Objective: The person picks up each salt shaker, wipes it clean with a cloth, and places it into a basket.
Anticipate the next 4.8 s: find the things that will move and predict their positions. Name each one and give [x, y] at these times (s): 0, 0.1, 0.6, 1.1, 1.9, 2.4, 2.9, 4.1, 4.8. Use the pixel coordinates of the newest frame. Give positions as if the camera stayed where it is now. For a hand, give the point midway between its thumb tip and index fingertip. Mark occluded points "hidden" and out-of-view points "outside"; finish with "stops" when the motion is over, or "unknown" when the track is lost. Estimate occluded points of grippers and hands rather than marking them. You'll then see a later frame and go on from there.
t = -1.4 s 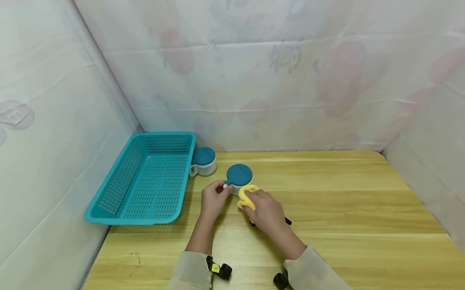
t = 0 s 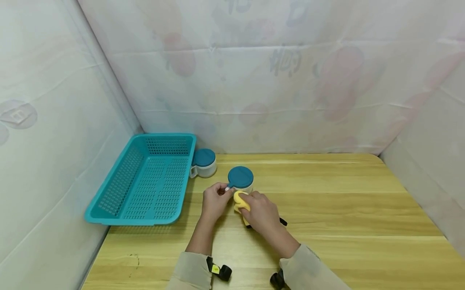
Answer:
yellow cloth with black backing: [241, 201] [240, 201] [248, 205] [250, 205] [239, 207] [240, 208] [242, 207] [254, 205] [255, 203]
right hand: [246, 204] [246, 204] [253, 199] [255, 199] [243, 202] [244, 202] [246, 202] [259, 199] [262, 196]

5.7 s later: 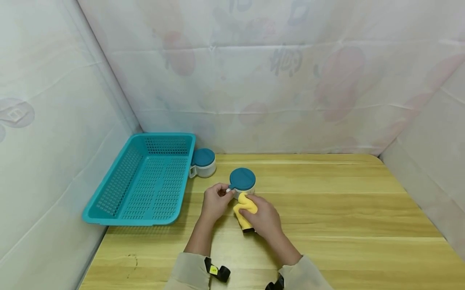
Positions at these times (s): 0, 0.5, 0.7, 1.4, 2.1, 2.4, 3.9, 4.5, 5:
yellow cloth with black backing: [245, 211] [247, 210] [249, 209] [256, 203] [255, 206] [254, 207] [257, 202] [249, 211] [247, 212]
right hand: [250, 205] [251, 203] [254, 202] [263, 196] [261, 198] [260, 199] [263, 194] [254, 203] [250, 204]

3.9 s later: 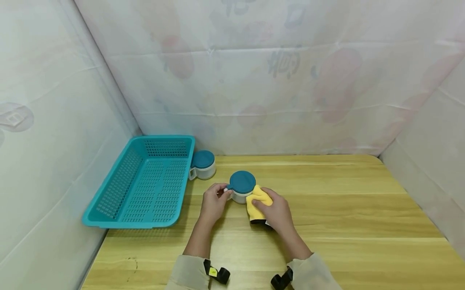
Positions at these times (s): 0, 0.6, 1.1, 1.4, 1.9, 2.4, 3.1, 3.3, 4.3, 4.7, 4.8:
yellow cloth with black backing: [257, 204] [249, 212] [247, 214] [251, 213] [257, 207] [257, 205] [249, 216] [251, 216] [264, 202] [264, 196] [263, 197]
right hand: [263, 195] [254, 204] [250, 206] [255, 204] [263, 199] [264, 196] [254, 208] [254, 208] [270, 194] [272, 188] [270, 189]

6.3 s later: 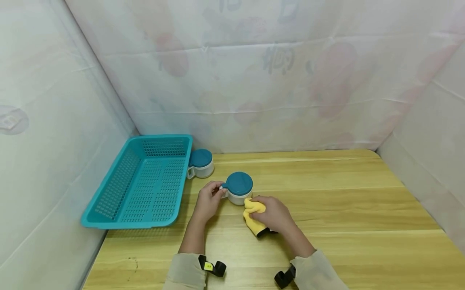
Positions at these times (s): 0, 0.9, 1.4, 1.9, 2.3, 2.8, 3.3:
yellow cloth with black backing: [254, 216] [255, 212] [250, 216] [258, 206] [259, 202] [258, 206] [255, 210]
right hand: [257, 210] [259, 205] [253, 208] [262, 198] [263, 193] [262, 196] [260, 203]

